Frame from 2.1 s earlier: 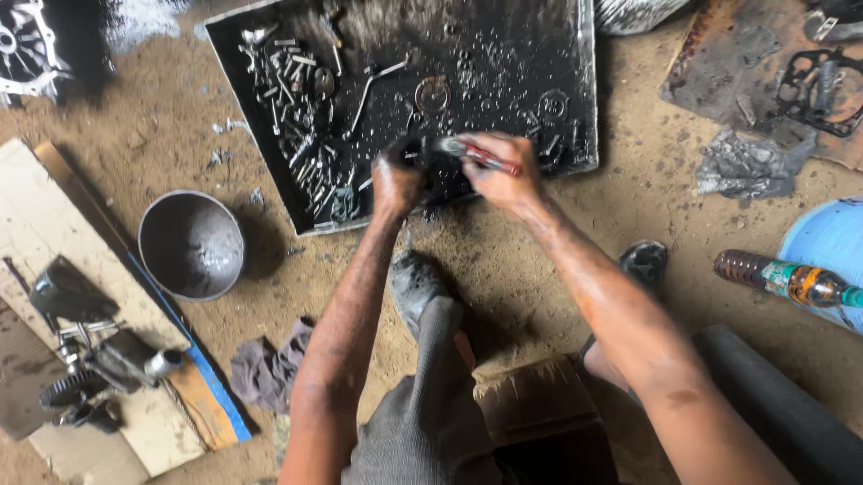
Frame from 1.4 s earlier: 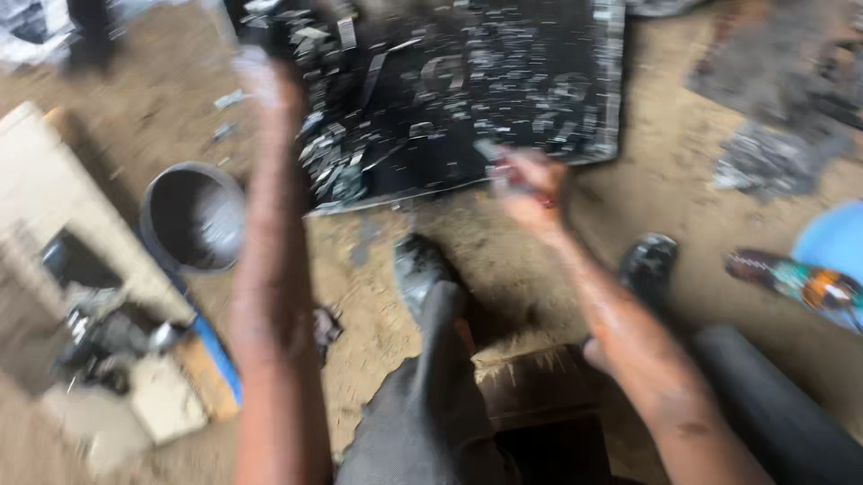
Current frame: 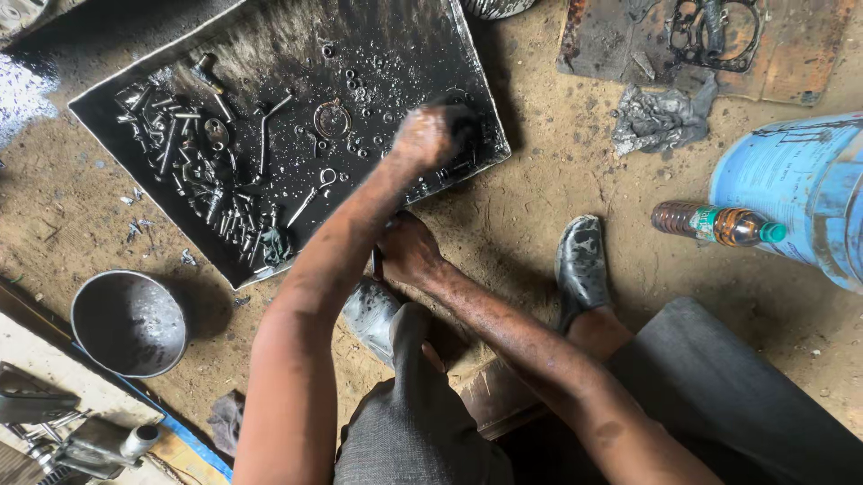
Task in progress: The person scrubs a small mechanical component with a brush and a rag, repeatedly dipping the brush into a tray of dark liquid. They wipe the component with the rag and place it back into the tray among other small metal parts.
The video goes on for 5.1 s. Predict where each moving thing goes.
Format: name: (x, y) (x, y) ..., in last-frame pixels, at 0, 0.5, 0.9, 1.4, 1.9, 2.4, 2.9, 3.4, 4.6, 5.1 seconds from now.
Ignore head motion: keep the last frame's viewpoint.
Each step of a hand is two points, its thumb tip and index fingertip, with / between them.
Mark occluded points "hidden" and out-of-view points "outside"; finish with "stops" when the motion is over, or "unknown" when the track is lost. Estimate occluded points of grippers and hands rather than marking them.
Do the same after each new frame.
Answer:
red-handled paintbrush: (379, 256) (380, 247) (382, 239) (417, 171) (375, 179) (388, 191) (407, 172) (378, 192) (394, 187) (390, 210)
small greasy metal fasteners: hidden (461, 120) (452, 112) (336, 187) (342, 191) (334, 193) (328, 193) (343, 192) (348, 207) (355, 205)
left hand: (464, 130)/(464, 110) (476, 119)/(454, 111) (464, 123)/(454, 118) (330, 186)/(333, 169) (347, 184)/(348, 167) (350, 205)/(335, 168) (338, 199)/(329, 170) (330, 190)/(340, 173) (364, 206)/(365, 186) (359, 207)/(360, 187)
right hand: (370, 252)/(368, 231) (371, 252)/(369, 221) (377, 238)/(367, 213) (399, 179)/(383, 169) (366, 180)/(353, 169) (382, 195)/(366, 183) (391, 182)/(375, 173) (374, 201)/(358, 195) (386, 195)/(372, 183) (386, 204)/(369, 193)

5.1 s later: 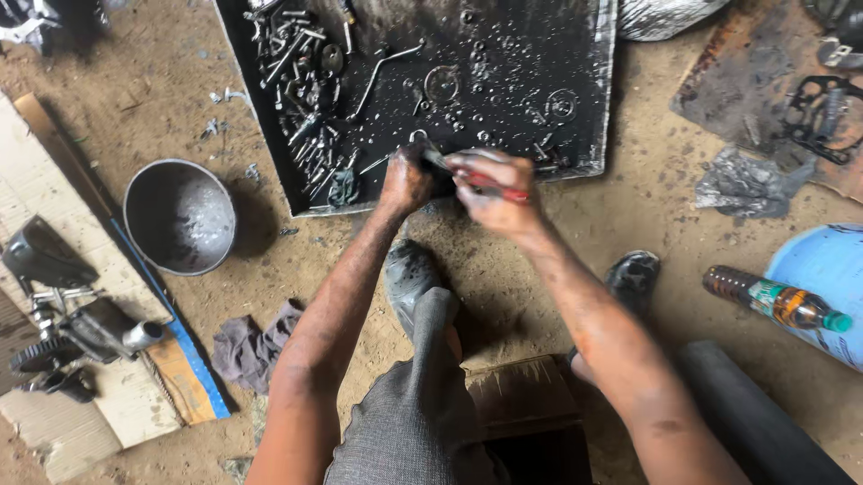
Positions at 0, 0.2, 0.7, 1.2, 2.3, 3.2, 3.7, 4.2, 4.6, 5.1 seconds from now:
red-handled paintbrush: (475, 178) (487, 162) (494, 174) (431, 193) (520, 159) (488, 161) (467, 159) (474, 167) (459, 169) (499, 162)
small greasy metal fasteners: (426, 164) (415, 166) (278, 45) hidden hidden hidden hidden hidden hidden hidden
small dark metal fittings: hidden hidden hidden (536, 146) (433, 134) (414, 148) (418, 150) (409, 144) stops
left hand: (430, 167)/(437, 148) (425, 164)/(427, 148) (327, 94)/(328, 92) (526, 149)/(516, 155) (430, 125)/(439, 104) (425, 146)/(422, 114) (428, 156)/(432, 136) (416, 137)/(421, 122) (410, 141)/(424, 116) (427, 156)/(419, 129)
right hand: (472, 171)/(462, 154) (472, 160)/(465, 144) (488, 175)/(483, 160) (425, 210)/(430, 185) (495, 159)/(492, 140) (479, 172)/(470, 156) (465, 158)/(459, 136) (468, 174)/(455, 155) (457, 160)/(448, 145) (484, 175)/(473, 159)

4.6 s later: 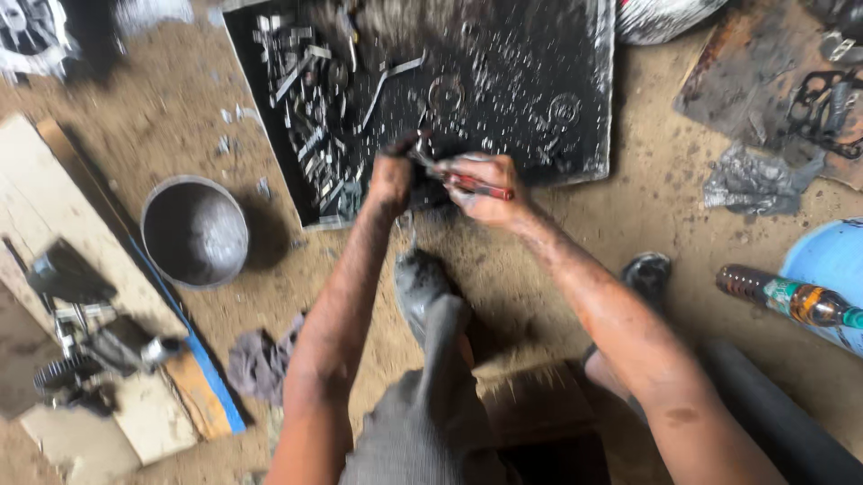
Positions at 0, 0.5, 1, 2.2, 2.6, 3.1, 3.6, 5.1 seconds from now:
red-handled paintbrush: (461, 179) (501, 172) (469, 174) (509, 177) (447, 200) (455, 183) (452, 172) (491, 156)
small dark metal fittings: (415, 156) (416, 157) (419, 169) (320, 91) hidden hidden hidden hidden
small oily bolts: hidden hidden hidden hidden hidden hidden (530, 141) (423, 159)
left hand: (414, 154)/(427, 130) (431, 168)/(423, 142) (434, 179)/(431, 156) (333, 121)/(326, 108) (396, 100)/(395, 103) (545, 153)/(556, 141) (527, 142)/(539, 128) (431, 156)/(437, 139)
right hand: (459, 171)/(450, 157) (487, 185)/(475, 170) (462, 178)/(451, 160) (494, 170)/(489, 150) (456, 207)/(442, 178) (428, 218)/(444, 191) (436, 215)/(442, 204) (470, 154)/(468, 136)

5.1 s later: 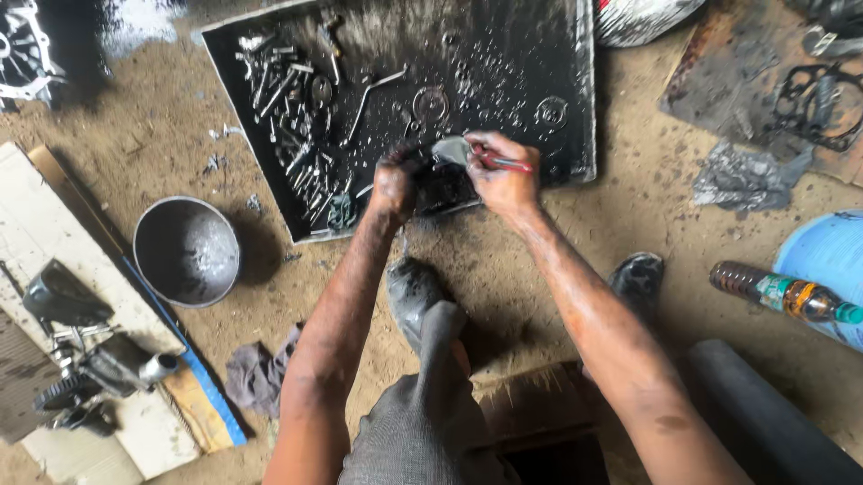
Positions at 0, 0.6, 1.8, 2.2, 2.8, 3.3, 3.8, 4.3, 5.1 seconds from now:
red-handled paintbrush: (481, 158) (490, 172) (526, 182) (447, 201) stops
small oily bolts: (415, 162) (408, 166) (268, 61) hidden hidden hidden hidden hidden hidden
handful of small nuts and bolts: hidden hidden hidden hidden (428, 121) (415, 124) (380, 135) (389, 119) (386, 104)
left hand: (423, 158)/(429, 141) (404, 162)/(409, 147) (278, 84)/(260, 43) (385, 107)/(387, 100) (433, 141)/(445, 121) (432, 141)/(426, 99) (360, 113)/(373, 113) (404, 127)/(389, 91) (385, 98)/(380, 80)
right hand: (460, 156)/(458, 138) (474, 178)/(465, 156) (511, 180)/(520, 161) (454, 208)/(433, 196) (468, 98)/(470, 82) (464, 57)/(474, 42) (509, 33)/(513, 27) (479, 76)/(486, 70) (488, 9)/(499, 6)

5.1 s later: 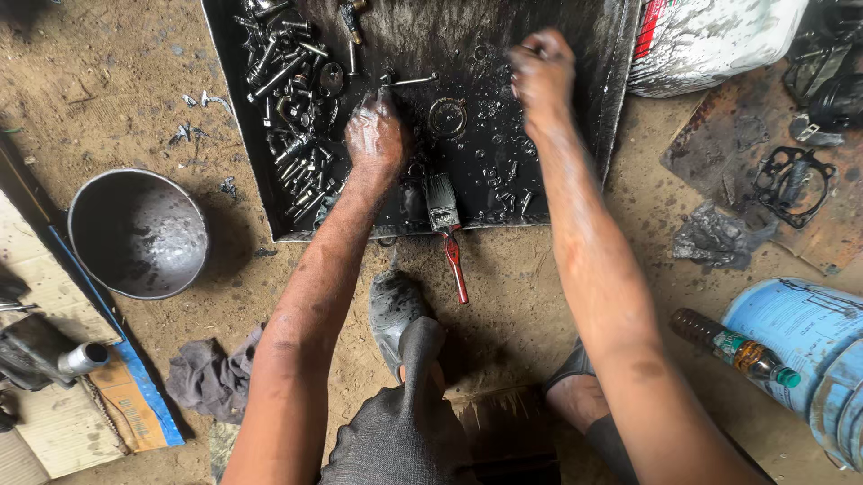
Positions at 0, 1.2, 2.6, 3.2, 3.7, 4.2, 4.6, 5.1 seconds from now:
handful of small nuts and bolts: (384, 121) (438, 162) (444, 186) (373, 203) (377, 214) (442, 200) (410, 198) (414, 202)
left hand: (385, 115)/(381, 94) (458, 157)/(457, 154) (439, 161)/(460, 156) (364, 174)/(375, 172) (368, 188)/(378, 188) (435, 175)/(454, 171) (401, 165)/(413, 175) (402, 176)/(416, 178)
right hand: (511, 54)/(522, 53) (558, 140)/(563, 138) (456, 188)/(444, 170) (519, 188)/(515, 175) (528, 185)/(522, 170) (524, 173)/(528, 160) (514, 203)/(515, 189) (452, 191)/(449, 183)

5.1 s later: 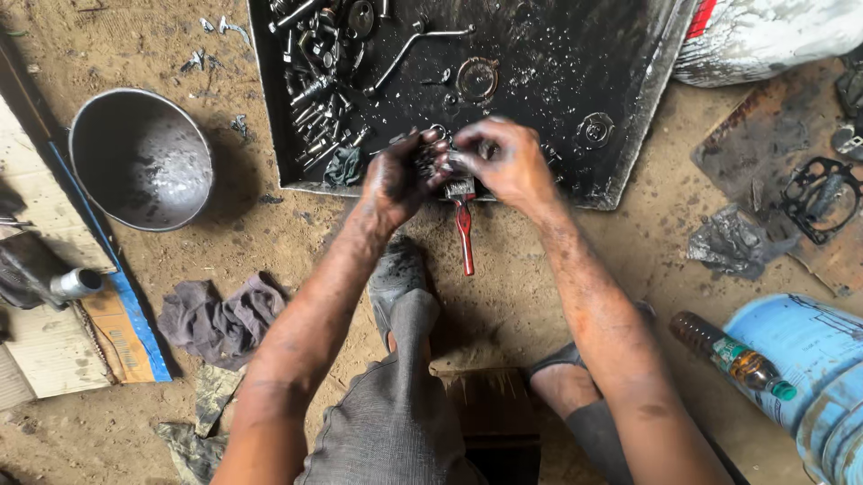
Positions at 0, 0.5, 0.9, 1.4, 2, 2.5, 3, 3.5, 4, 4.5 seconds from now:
red-handled paintbrush: (461, 206) (459, 199) (487, 146) (556, 33) stops
handful of small nuts and bolts: (423, 162) (348, 161) (344, 197) (392, 194) (376, 201) (395, 182) (403, 172) (405, 166) (394, 171) (421, 164)
left hand: (414, 132)/(429, 135) (343, 126)/(356, 136) (339, 157)/(350, 165) (404, 167)/(413, 179) (381, 170)/(394, 176) (398, 150)/(412, 157) (401, 145)/(416, 149) (401, 136)/(415, 146) (389, 140)/(406, 147) (413, 135)/(430, 140)
right hand: (465, 155)/(463, 146) (493, 191)/(455, 173) (499, 158)/(496, 142) (501, 96)/(511, 88) (460, 144)/(469, 127) (470, 169)/(463, 151) (478, 162)/(470, 148) (469, 138)/(466, 127) (540, 166)/(544, 151) (466, 160)/(462, 140)

